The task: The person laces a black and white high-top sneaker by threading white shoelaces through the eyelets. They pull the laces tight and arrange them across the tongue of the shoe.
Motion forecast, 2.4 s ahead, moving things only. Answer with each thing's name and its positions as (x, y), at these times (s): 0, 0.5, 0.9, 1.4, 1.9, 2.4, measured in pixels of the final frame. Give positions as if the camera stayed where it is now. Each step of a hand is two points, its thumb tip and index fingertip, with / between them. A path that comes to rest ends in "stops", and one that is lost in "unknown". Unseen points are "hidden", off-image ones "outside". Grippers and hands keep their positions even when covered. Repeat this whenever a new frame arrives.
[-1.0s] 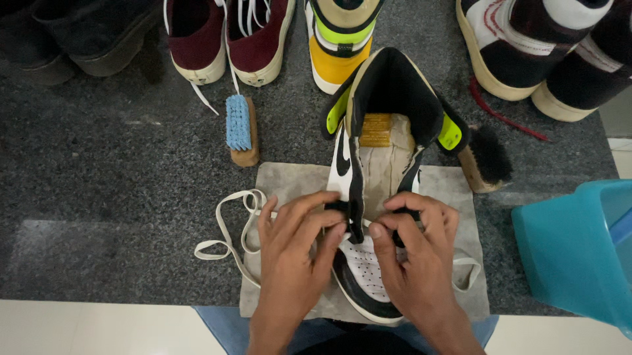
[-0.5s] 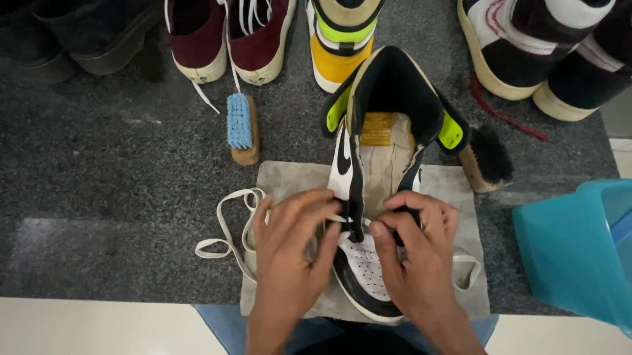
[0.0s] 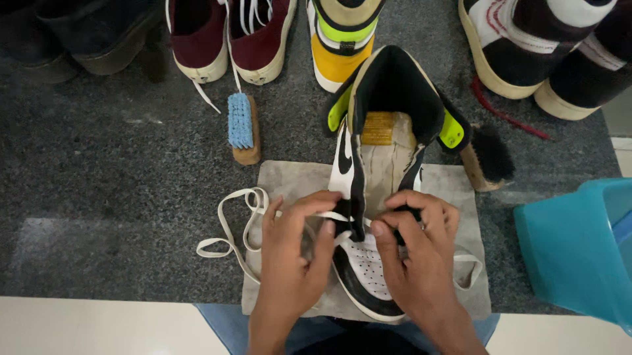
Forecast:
left hand: (329, 224)/(336, 212) (341, 225)/(339, 224) (339, 225)/(344, 216) (332, 221)/(339, 200) (315, 217)/(319, 224) (320, 219)/(327, 224)
right hand: (378, 222)/(379, 225) (376, 224)/(377, 224) (376, 224)/(381, 225) (378, 224)/(380, 228) (375, 225)/(378, 228) (383, 231)/(383, 237)

